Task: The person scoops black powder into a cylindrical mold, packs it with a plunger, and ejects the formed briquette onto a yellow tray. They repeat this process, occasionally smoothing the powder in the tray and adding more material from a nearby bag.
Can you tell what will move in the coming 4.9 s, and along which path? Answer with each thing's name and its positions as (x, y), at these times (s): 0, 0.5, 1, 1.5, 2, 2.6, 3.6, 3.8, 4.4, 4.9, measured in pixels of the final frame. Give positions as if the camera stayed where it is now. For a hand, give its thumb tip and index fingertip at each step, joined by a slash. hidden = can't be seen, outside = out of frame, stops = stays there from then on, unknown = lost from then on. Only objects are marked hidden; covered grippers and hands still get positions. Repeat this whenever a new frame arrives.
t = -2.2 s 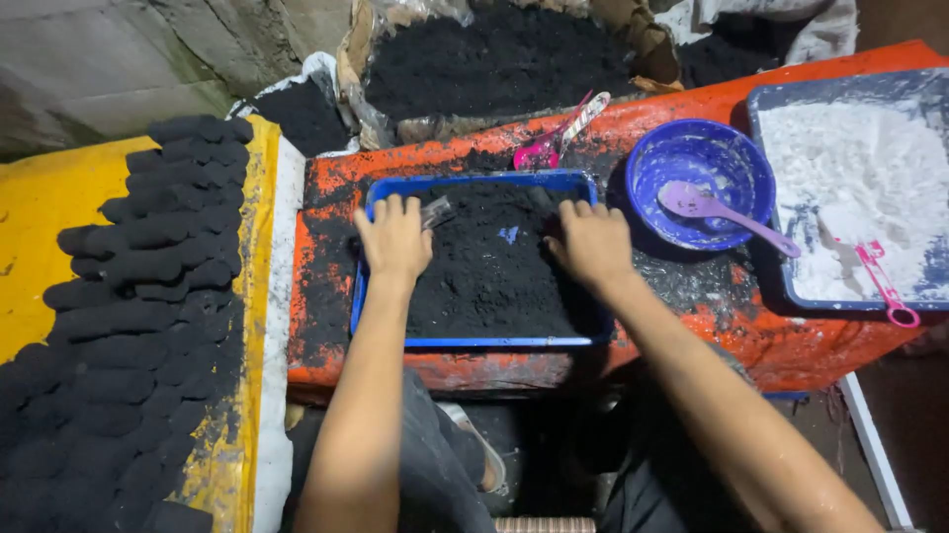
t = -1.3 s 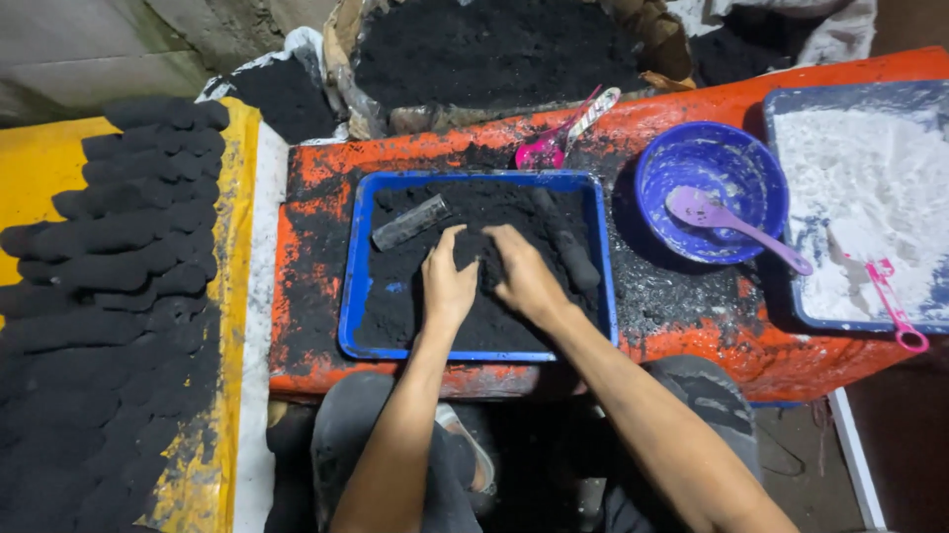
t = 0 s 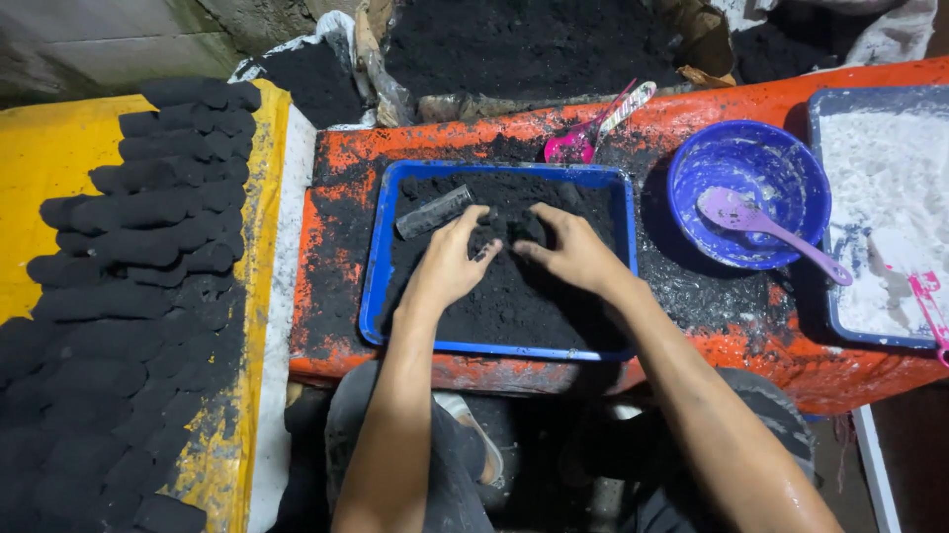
metal cylindrical mold: (433, 212) (433, 212) (433, 212) (433, 212) (433, 212) (433, 212) (467, 237) (482, 247) (448, 219) (407, 210)
left hand: (497, 243)/(493, 215) (475, 231)/(473, 245) (462, 274)/(459, 294) (500, 299)/(476, 243) (474, 257)/(475, 228) (462, 250)/(466, 243) (483, 252)/(485, 217) (484, 267)/(496, 226) (450, 211)/(422, 205) (366, 194)/(361, 210)
right hand: (523, 248)/(520, 224) (530, 241)/(515, 210) (552, 282)/(549, 249) (494, 315)/(516, 218) (521, 256)/(509, 215) (522, 237)/(512, 225) (483, 274)/(472, 237) (496, 271)/(492, 249) (540, 258)/(532, 227) (508, 317)/(506, 242)

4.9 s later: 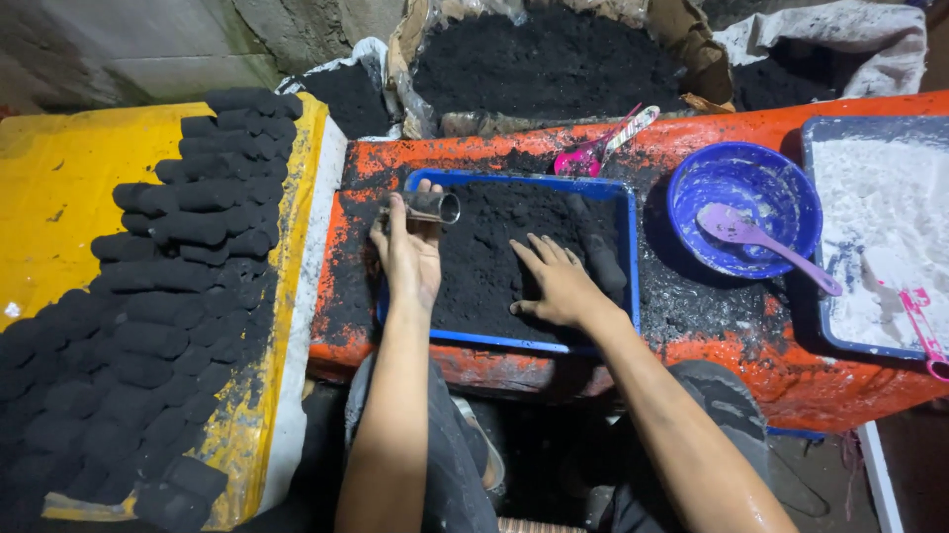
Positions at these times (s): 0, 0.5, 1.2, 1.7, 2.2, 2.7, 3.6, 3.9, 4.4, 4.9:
metal cylindrical mold: (427, 207) (456, 213) (480, 252) (512, 252) (523, 259) (512, 256) (500, 258) (508, 258) (515, 260) (493, 254)
left hand: (393, 189)/(386, 205) (485, 223)/(440, 191) (504, 254)/(493, 238) (531, 259)/(521, 239) (535, 269)/(526, 243) (519, 270)/(499, 240) (519, 269)/(490, 242) (524, 270)/(499, 245) (526, 275)/(502, 248) (515, 271)/(490, 246)
right hand: (513, 311)/(514, 243) (519, 249)/(524, 204) (532, 255)/(528, 233) (548, 213)/(553, 209) (559, 172)/(528, 188) (538, 197)/(505, 210) (540, 208)/(541, 204) (574, 189)/(555, 214) (583, 174)/(529, 197) (525, 264)/(523, 216)

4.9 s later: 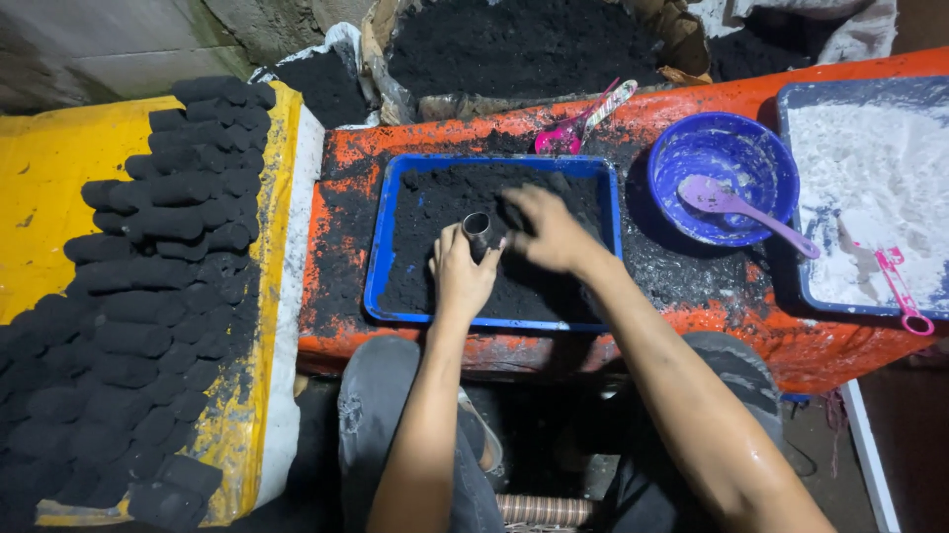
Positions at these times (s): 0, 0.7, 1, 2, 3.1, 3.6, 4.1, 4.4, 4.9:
right hand: (509, 241)/(504, 192) (525, 197)/(531, 180) (529, 158)/(523, 166) (508, 161)/(485, 177) (529, 165)/(520, 158) (507, 156)/(471, 182) (503, 302)/(495, 243) (524, 299)/(515, 267) (576, 159)/(567, 175)

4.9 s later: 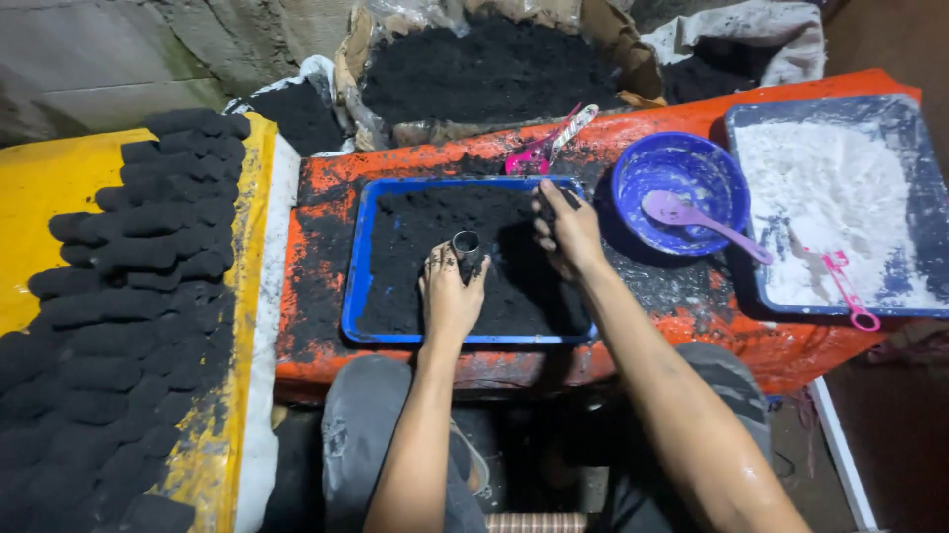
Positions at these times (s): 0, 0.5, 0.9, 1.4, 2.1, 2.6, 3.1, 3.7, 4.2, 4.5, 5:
left hand: (484, 261)/(458, 245) (481, 272)/(461, 248) (481, 263)/(455, 249) (483, 264)/(456, 248) (477, 279)/(461, 253) (477, 281)/(461, 257) (489, 272)/(461, 250) (481, 278)/(466, 259) (482, 277)/(465, 257) (480, 280)/(465, 259) (477, 283)/(463, 262)
right hand: (542, 178)/(536, 193) (486, 181)/(454, 205) (484, 280)/(478, 229) (505, 270)/(498, 260) (492, 270)/(471, 267) (490, 278)/(483, 268) (529, 241)/(491, 223) (503, 261)/(472, 255) (499, 270)/(465, 264) (502, 260)/(467, 255) (503, 265)/(473, 257)

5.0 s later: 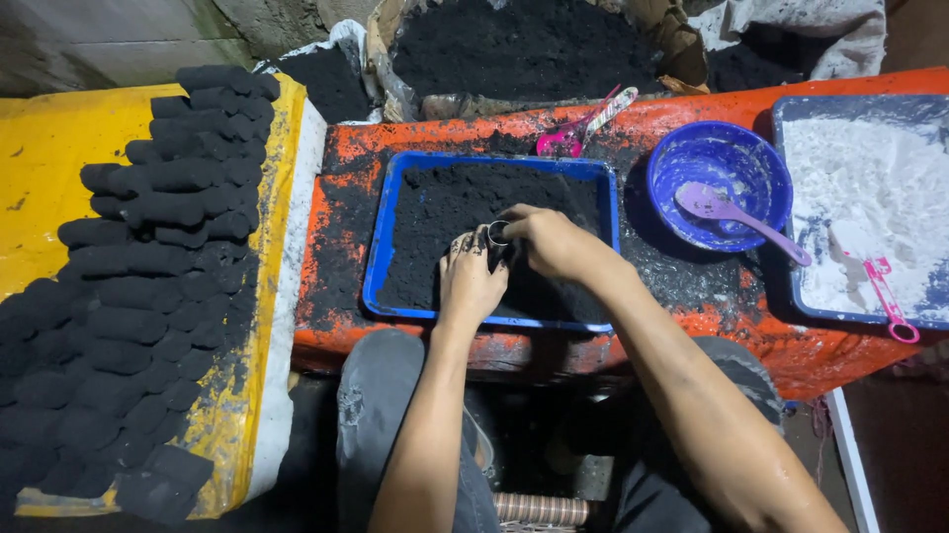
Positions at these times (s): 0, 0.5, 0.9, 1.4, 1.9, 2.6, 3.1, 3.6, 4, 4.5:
metal cylindrical mold: (498, 243) (496, 242) (498, 244) (499, 245) (492, 246) (491, 261) (492, 249) (487, 241) stops
dark plunger rod: hidden hidden hidden (571, 221) (572, 187) (498, 243) (484, 233) (476, 225) (450, 229) (479, 236)
left hand: (503, 263)/(490, 241) (503, 261)/(493, 235) (506, 263)/(491, 235) (515, 257)/(486, 234) (507, 256)/(483, 239) (510, 267)/(490, 255) (503, 251)/(491, 227) (500, 244)/(486, 226) (490, 253)/(479, 236) (501, 252)/(485, 234)
right hand: (532, 246)/(501, 236) (521, 248)/(493, 251) (533, 222)/(508, 225) (571, 251)/(591, 224) (596, 203)/(611, 179) (500, 241)/(533, 232) (492, 228)/(530, 226) (480, 233)/(514, 207) (482, 236)/(490, 225) (473, 235)/(501, 217)

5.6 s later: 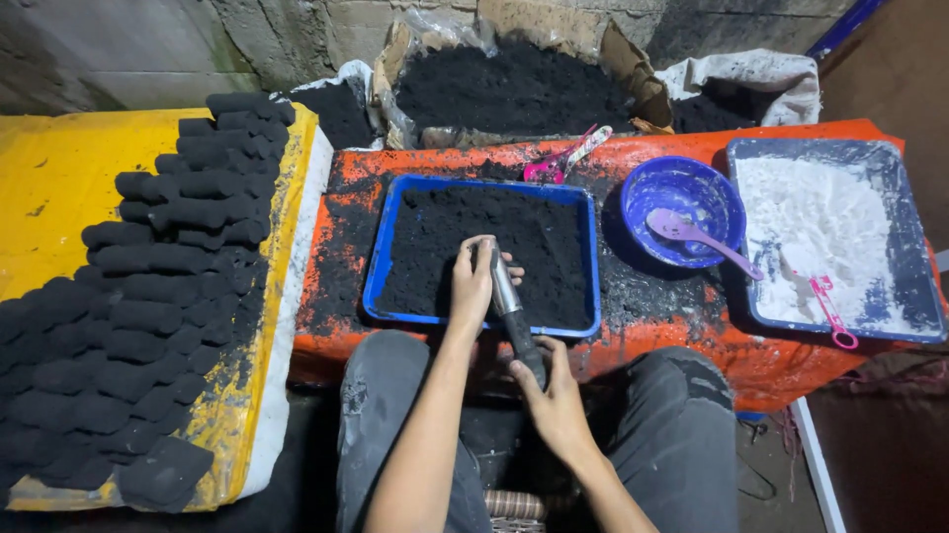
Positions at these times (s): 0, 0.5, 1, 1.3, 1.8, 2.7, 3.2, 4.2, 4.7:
metal cylindrical mold: (500, 280) (536, 271) (519, 263) (521, 263) (525, 277) (489, 275) (498, 268) (505, 267) (493, 277)
dark plunger rod: (523, 345) (578, 227) (537, 236) (540, 234) (574, 251) (527, 338) stops
left hand: (488, 241)/(493, 241) (485, 246)/(484, 245) (532, 276)/(525, 223) (473, 263)/(469, 217) (479, 285)/(484, 264) (472, 239)/(477, 234) (498, 236)/(513, 251) (509, 252)/(520, 258) (486, 231)/(500, 250)
right hand: (516, 365)/(531, 341) (565, 221)/(586, 213) (529, 238)/(546, 227) (531, 240)/(542, 221) (564, 244)/(585, 243) (518, 348)/(520, 339) (507, 346)/(524, 335) (509, 347)/(526, 333) (509, 352)/(517, 337)

